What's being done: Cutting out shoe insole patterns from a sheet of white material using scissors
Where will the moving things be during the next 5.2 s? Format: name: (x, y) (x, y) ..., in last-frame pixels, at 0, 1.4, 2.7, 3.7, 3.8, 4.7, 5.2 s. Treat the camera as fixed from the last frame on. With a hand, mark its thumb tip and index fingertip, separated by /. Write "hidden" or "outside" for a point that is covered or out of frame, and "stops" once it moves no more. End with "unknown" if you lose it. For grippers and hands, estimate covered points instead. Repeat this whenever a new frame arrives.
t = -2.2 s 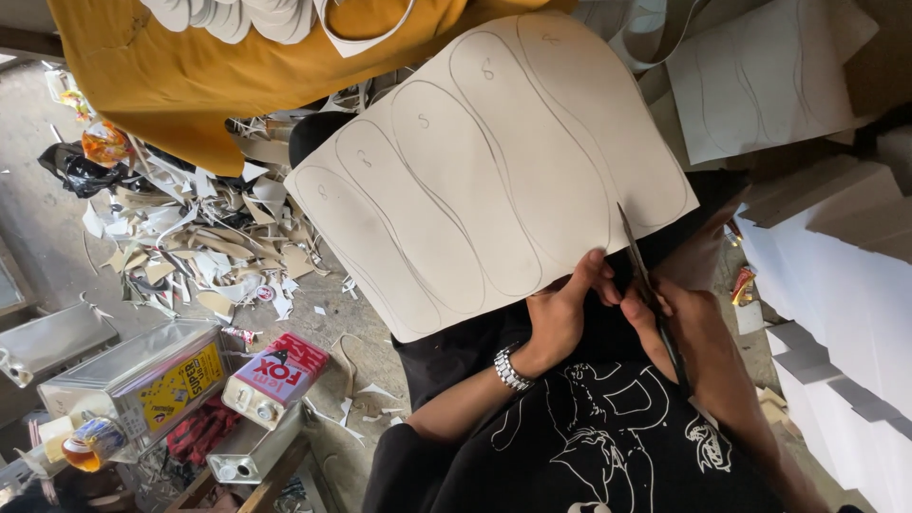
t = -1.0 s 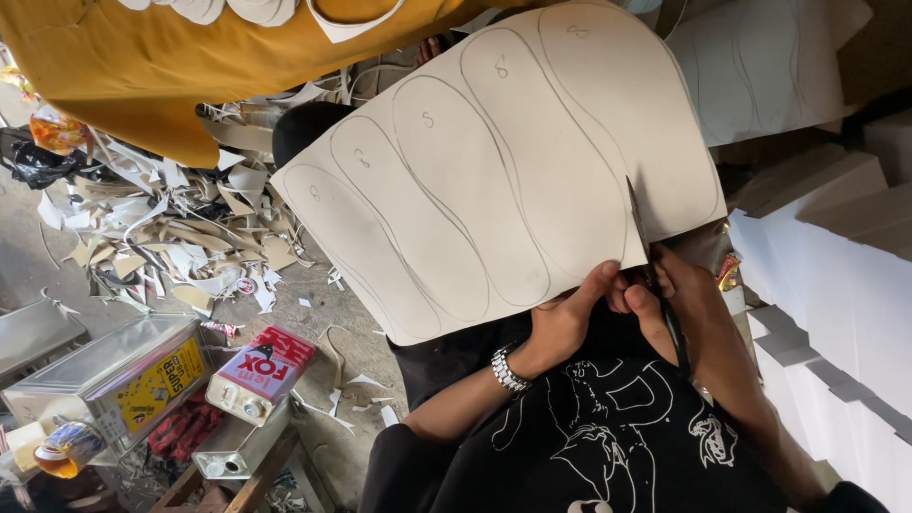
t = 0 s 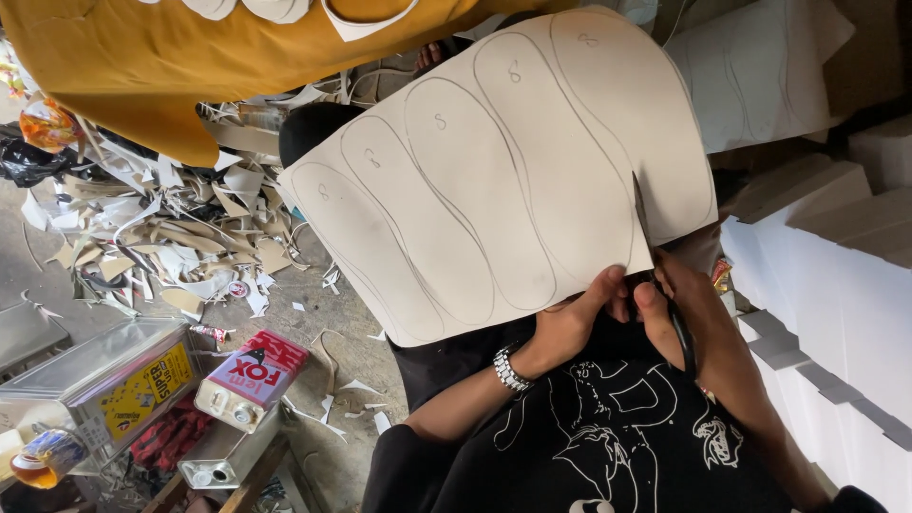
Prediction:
large black-handled scissors: (661, 282) (659, 247) (647, 213) (628, 202) (626, 198) (620, 186) (615, 162)
large white sheet with traced insole outlines: (482, 182) (465, 199) (467, 202) (469, 203) (470, 202) (473, 206) (472, 212)
white insole piece marked 8: (648, 121) (635, 114) (648, 102) (647, 96) (647, 96) (644, 79) (635, 56)
left hand: (618, 269)/(623, 302) (604, 268)/(610, 323) (617, 279)/(613, 331) (622, 284)/(613, 335) (622, 287)/(613, 337) (625, 291)/(624, 335) (622, 296)/(622, 339)
right hand: (636, 287)/(626, 283) (627, 269)/(653, 270) (608, 230)/(643, 233) (591, 198)/(629, 224) (589, 194)/(625, 221) (582, 168)/(619, 211) (569, 145)/(618, 184)

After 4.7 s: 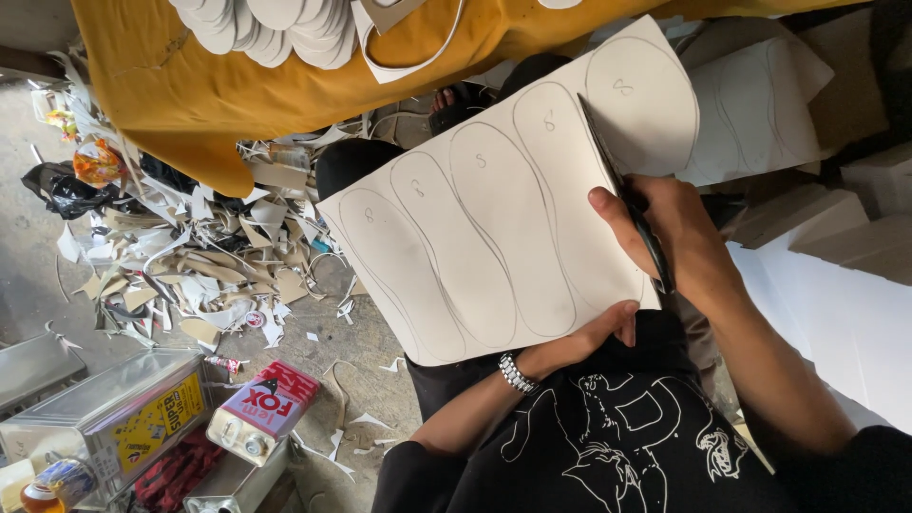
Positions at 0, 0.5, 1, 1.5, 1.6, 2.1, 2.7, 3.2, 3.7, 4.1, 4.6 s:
large black-handled scissors: (628, 197) (623, 175) (627, 190) (664, 253) (770, 263) (666, 228) (571, 295) (572, 296) (587, 294) (587, 298) (595, 289)
large white sheet with traced insole outlines: (492, 222) (490, 227) (418, 251) stops
white insole piece marked 8: (644, 107) (635, 86) (650, 72) (741, 13) (730, 71) (566, 245) (459, 287) (456, 286) (461, 292) (472, 303) (476, 302)
left hand: (638, 299)/(639, 343) (635, 303)/(637, 346) (654, 119)/(625, 73) (717, 4)/(697, 10) (716, 50)/(707, 58) (533, 267)/(511, 206) (475, 281)/(451, 326) (468, 283)/(459, 316) (471, 286)/(447, 342) (489, 295)/(443, 356) (493, 297)/(463, 351)
right hand: (592, 181)/(628, 220) (580, 162)/(626, 196) (605, 197)/(616, 186) (635, 274)/(653, 246) (716, 284)/(715, 246) (595, 258)/(645, 263) (549, 339)/(582, 315) (546, 345)/(582, 312) (547, 336)/(579, 298) (555, 357)/(590, 295) (568, 351)/(605, 291)

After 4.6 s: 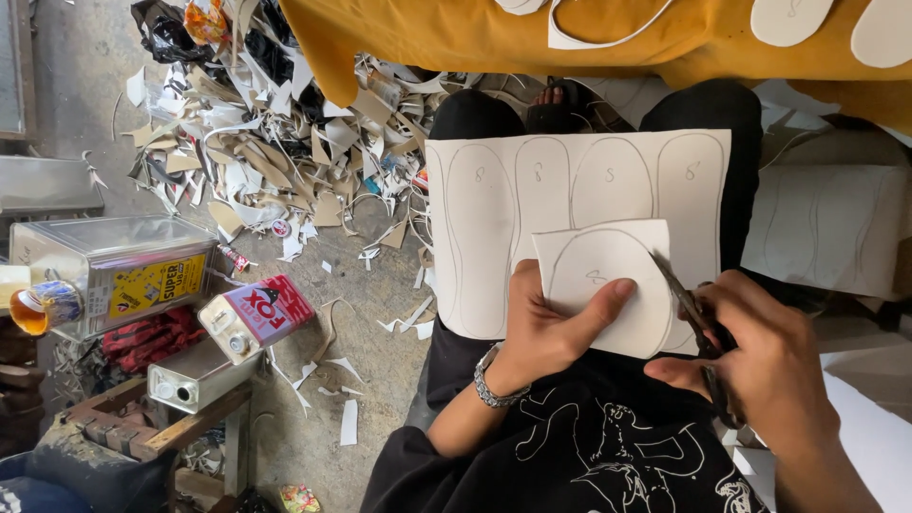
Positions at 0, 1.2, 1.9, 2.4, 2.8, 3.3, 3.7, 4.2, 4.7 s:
large black-handled scissors: (698, 322) (717, 338) (718, 341) (714, 338) (714, 319) (710, 324) (688, 329) stops
white insole piece marked 8: (610, 285) (623, 330) (614, 349) (598, 344) (600, 335) (554, 323) (576, 272) (557, 291) (558, 299)
left hand: (631, 286)/(574, 325) (647, 332)/(603, 336) (648, 345)/(566, 329) (635, 343)/(561, 326) (524, 306)/(555, 294) (562, 361)/(572, 309) (641, 295)/(639, 284) (639, 291)/(654, 332) (646, 300)/(657, 342)
right hand: (650, 369)/(702, 329) (662, 390)/(710, 325) (669, 402)/(729, 351) (664, 387)/(730, 340) (660, 354)/(715, 325) (667, 351)/(688, 324) (644, 358)/(676, 333) (636, 373)/(665, 329) (637, 379)/(667, 333)

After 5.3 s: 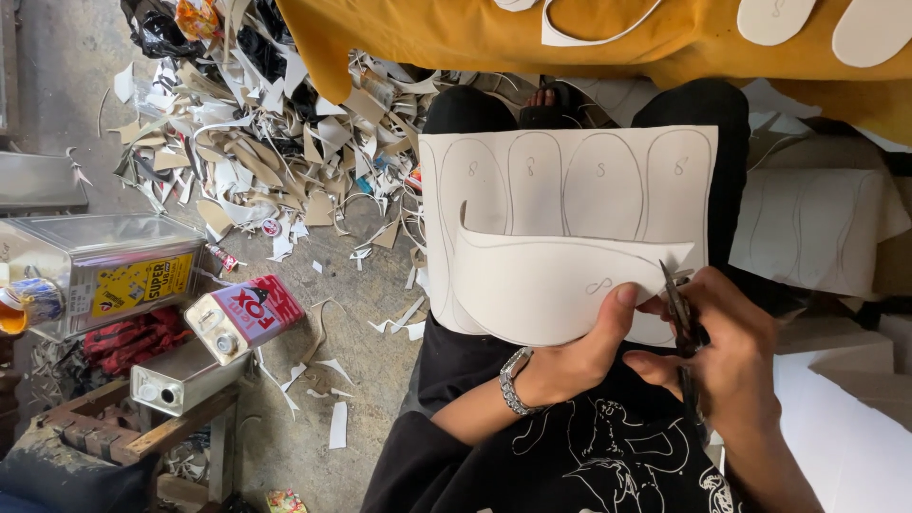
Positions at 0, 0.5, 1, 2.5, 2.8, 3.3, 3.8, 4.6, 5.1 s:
large black-handled scissors: (683, 325) (696, 330) (702, 325) (691, 329) (693, 326) (700, 326) (688, 325) (684, 328) (669, 334)
white insole piece marked 8: (550, 285) (541, 272) (543, 259) (531, 221) (539, 222) (567, 230) (561, 222) (576, 225) (586, 241)
left hand: (639, 296)/(660, 312) (624, 310)/(629, 294) (635, 325)/(635, 326) (586, 279)/(554, 324) (585, 281)/(567, 316) (605, 290)/(588, 322) (597, 283)/(560, 331) (614, 291)/(580, 330) (589, 277)/(538, 321)
right hand: (631, 357)/(655, 312) (636, 362)/(690, 332) (644, 366)/(690, 321) (639, 375)/(689, 324) (640, 371)/(706, 340) (645, 372)/(712, 335) (636, 380)/(703, 342) (631, 369)/(696, 339) (617, 376)/(663, 329)

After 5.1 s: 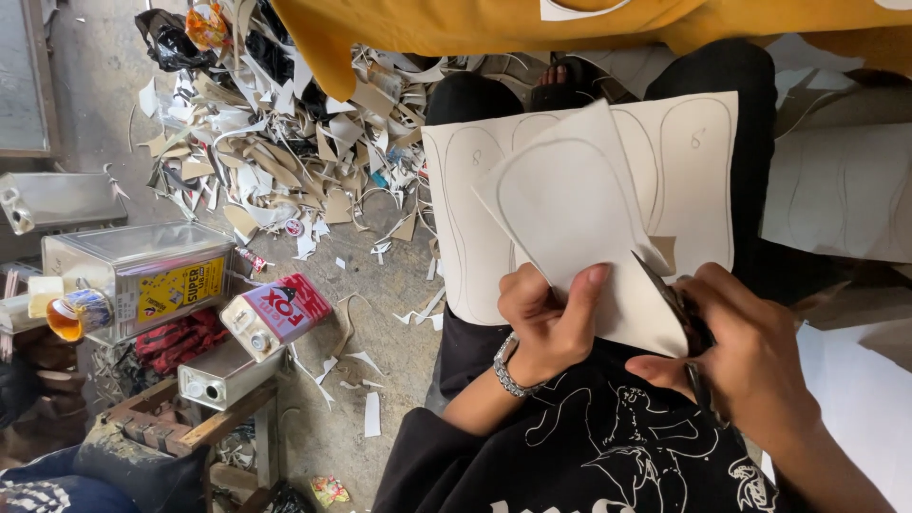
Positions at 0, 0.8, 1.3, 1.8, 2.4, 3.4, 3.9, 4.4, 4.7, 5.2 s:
large black-handled scissors: (684, 319) (678, 321) (683, 339) (677, 331) (672, 322) (682, 321) (690, 322) (690, 315) stops
white insole piece marked 8: (587, 228) (596, 232) (620, 258) (614, 285) (633, 325) (634, 332) (642, 338) (638, 341) (628, 333) (626, 333)
left hand: (592, 265)/(542, 313) (613, 269)/(576, 316) (603, 275)/(618, 274) (624, 293)/(576, 324) (626, 272)/(549, 327) (637, 284)/(580, 324) (640, 273)/(577, 319) (646, 280)/(591, 322) (634, 281)/(619, 295) (634, 276)/(610, 306)
right hand: (629, 366)/(679, 314) (629, 374)/(676, 331) (675, 405)/(650, 341) (684, 326)/(658, 330) (671, 324)/(647, 305) (688, 315)/(686, 337) (682, 309)/(677, 322) (669, 305)/(674, 309) (689, 318)/(679, 314) (682, 309)/(672, 307)

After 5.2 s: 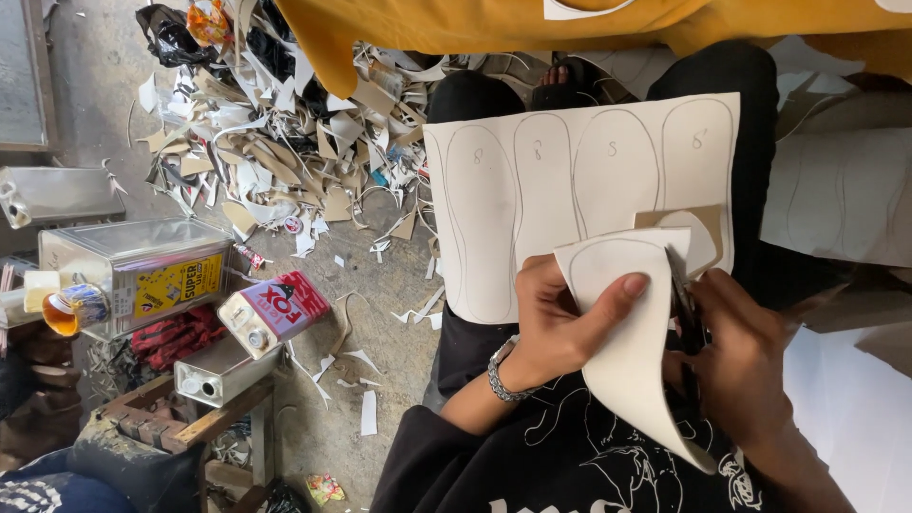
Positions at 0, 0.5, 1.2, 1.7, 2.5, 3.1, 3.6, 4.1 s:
large black-handled scissors: (687, 316) (697, 315) (722, 320) (730, 312) (728, 306) (725, 294) (692, 309) (706, 313)
white insole piece marked 8: (631, 335) (617, 317) (613, 307) (614, 311) (597, 308) (581, 279) (560, 287) (560, 295)
left hand: (640, 278)/(614, 307) (638, 283)/(619, 306) (636, 297)/(608, 310) (642, 304)/(610, 313) (629, 297)/(590, 307) (549, 278)/(583, 260) (647, 271)/(656, 303) (646, 289)/(645, 277)
right hand: (685, 312)/(675, 309) (646, 354)/(683, 304) (662, 360)/(734, 320) (667, 360)/(743, 307) (663, 359)/(745, 288) (659, 324)/(726, 301) (636, 339)/(672, 290) (642, 348)/(690, 291)

